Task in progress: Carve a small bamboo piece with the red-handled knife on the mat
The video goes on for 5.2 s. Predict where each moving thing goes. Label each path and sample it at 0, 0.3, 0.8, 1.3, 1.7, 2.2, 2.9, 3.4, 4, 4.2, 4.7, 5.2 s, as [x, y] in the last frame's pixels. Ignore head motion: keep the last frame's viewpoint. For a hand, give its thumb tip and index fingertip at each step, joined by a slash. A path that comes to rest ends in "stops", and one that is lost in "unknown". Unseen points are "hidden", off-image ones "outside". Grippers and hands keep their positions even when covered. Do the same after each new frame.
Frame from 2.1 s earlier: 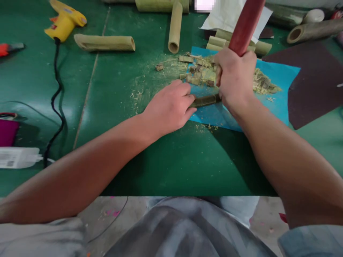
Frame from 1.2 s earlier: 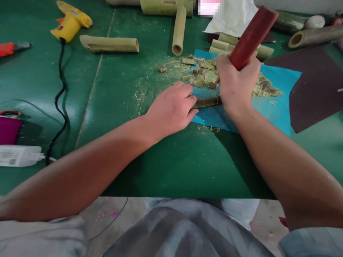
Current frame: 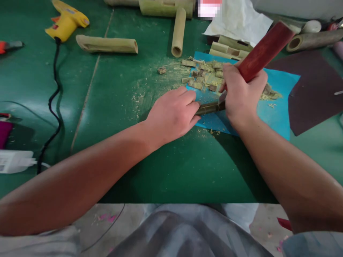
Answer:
red-handled carving knife: [256, 61] [262, 61] [250, 59] [244, 51] [249, 49] [248, 49] [251, 48] [248, 49] [242, 46] [241, 49] [242, 47] [261, 56]
left hand: [197, 115]/[193, 112] [197, 115]/[192, 110] [197, 112]/[193, 108] [198, 111]/[193, 109] [197, 111]/[193, 110] [198, 111]/[193, 109] [198, 111]/[192, 109] [197, 112]/[192, 109] [199, 116]/[193, 114] [201, 117]/[194, 116] [200, 113]/[195, 113] [197, 111]/[199, 103]
right hand: [222, 65]/[231, 82] [227, 65]/[232, 82] [216, 64]/[230, 80] [215, 64]/[230, 75] [219, 63]/[228, 72] [218, 62]/[230, 73] [221, 61]/[233, 71] [218, 60]/[231, 71] [212, 66]/[231, 73] [213, 66]/[231, 73] [216, 66]/[230, 71] [225, 55]/[234, 80]

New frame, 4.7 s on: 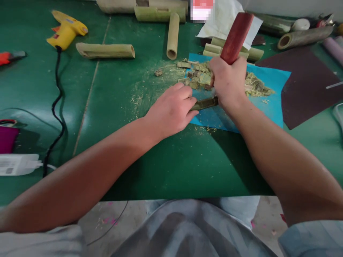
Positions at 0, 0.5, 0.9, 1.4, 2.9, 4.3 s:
red-handled carving knife: [233, 47] [249, 56] [268, 62] [272, 56] [238, 62] [237, 63]
small dark green bamboo piece: [202, 105] [201, 100] [204, 98] [205, 101] [204, 110] [204, 110]
left hand: [197, 111]/[192, 112] [194, 109]/[195, 102] [194, 107]/[194, 102] [196, 110]/[193, 104] [182, 78]/[192, 63] [161, 76]/[159, 76]
right hand: [210, 66]/[222, 70] [216, 55]/[226, 78] [234, 48]/[234, 75] [242, 37]/[233, 71] [213, 53]/[217, 78] [210, 57]/[217, 80]

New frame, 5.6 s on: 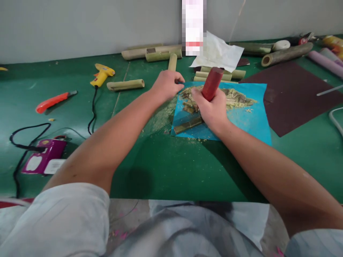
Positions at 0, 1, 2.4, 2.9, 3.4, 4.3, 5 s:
red-handled carving knife: [210, 89] [220, 76] [223, 105] [222, 108] [224, 111] [221, 110] [220, 111]
small dark green bamboo piece: [189, 125] [179, 129] [198, 124] stops
blue mat with bamboo shavings: [228, 112] [200, 110] stops
left hand: [181, 87]/[183, 86] [178, 132]/[172, 126] [194, 129]/[197, 126] [194, 129]/[194, 128] [194, 128]/[194, 128] [194, 127]/[196, 125] [194, 127]/[194, 127]
right hand: [189, 89]/[202, 101] [194, 71]/[202, 91] [192, 114]/[205, 115] [191, 117]/[202, 119] [194, 118]/[204, 125] [202, 110]/[205, 117] [200, 111]/[204, 117]

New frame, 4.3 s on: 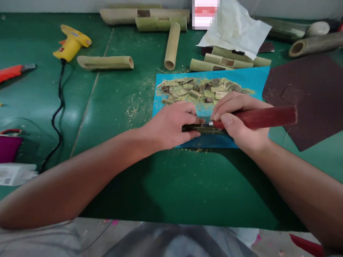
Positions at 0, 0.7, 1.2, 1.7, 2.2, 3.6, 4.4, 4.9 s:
red-handled carving knife: [249, 119] [247, 121] [248, 123] [248, 116] [252, 116] [245, 99] [289, 79] [275, 101]
left hand: [198, 131]/[201, 127] [198, 131]/[197, 129] [198, 132]/[198, 128] [197, 131]/[198, 129] [198, 131]/[199, 129] [198, 130]/[199, 127] [198, 130]/[203, 122] [196, 127]/[201, 120]
right hand: [218, 115]/[220, 125] [215, 118]/[219, 125] [207, 125]/[216, 135] [208, 118]/[221, 129] [220, 110]/[219, 124] [213, 98]/[221, 111] [251, 68]/[255, 94] [240, 79]/[235, 102]

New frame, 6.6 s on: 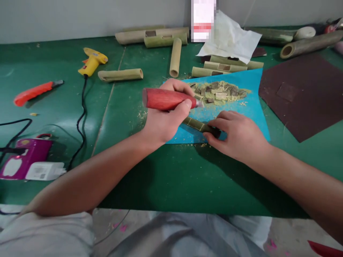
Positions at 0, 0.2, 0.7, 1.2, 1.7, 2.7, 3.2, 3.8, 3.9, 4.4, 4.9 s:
red-handled carving knife: [169, 100] [173, 106] [182, 119] [195, 101] [190, 100] [193, 98] [189, 104] [192, 100] [193, 102] [191, 98] [189, 99]
small dark green bamboo piece: [200, 126] [202, 127] [207, 132] [206, 129] [202, 128] [204, 128] [202, 130] [204, 129] [205, 129] [201, 134] [203, 131]
left hand: [191, 99]/[190, 101] [192, 109]/[192, 112] [203, 121]/[200, 122] [215, 102]/[204, 114] [219, 100]/[202, 116] [219, 103]/[204, 113] [220, 106]/[201, 119] [224, 101]/[205, 114] [222, 104]/[205, 115] [222, 104]/[198, 119] [218, 102]/[204, 115]
right hand: [208, 132]/[210, 135] [206, 132]/[206, 132] [205, 133]/[208, 134] [203, 132]/[205, 132] [200, 133]/[207, 134] [201, 133]/[206, 133] [198, 133]/[203, 135] [201, 132]/[205, 134] [202, 131]/[204, 133] [199, 135]/[203, 137] [200, 134]/[203, 134]

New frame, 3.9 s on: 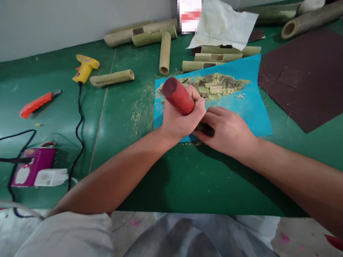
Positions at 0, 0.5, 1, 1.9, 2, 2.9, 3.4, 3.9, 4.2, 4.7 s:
red-handled carving knife: [181, 99] [177, 95] [176, 96] [174, 92] [176, 94] [173, 91] [175, 96] [172, 87] [176, 92] [177, 98]
left hand: [212, 98]/[196, 112] [210, 98]/[189, 117] [206, 96]/[195, 112] [202, 93]/[194, 112] [203, 95]/[194, 112] [204, 94]/[191, 113] [206, 96]/[194, 113] [203, 91]/[187, 113] [208, 93]/[194, 110] [209, 100]/[193, 114]
right hand: [197, 129]/[201, 130] [194, 132]/[199, 134] [195, 131]/[200, 131] [195, 134]/[200, 134] stops

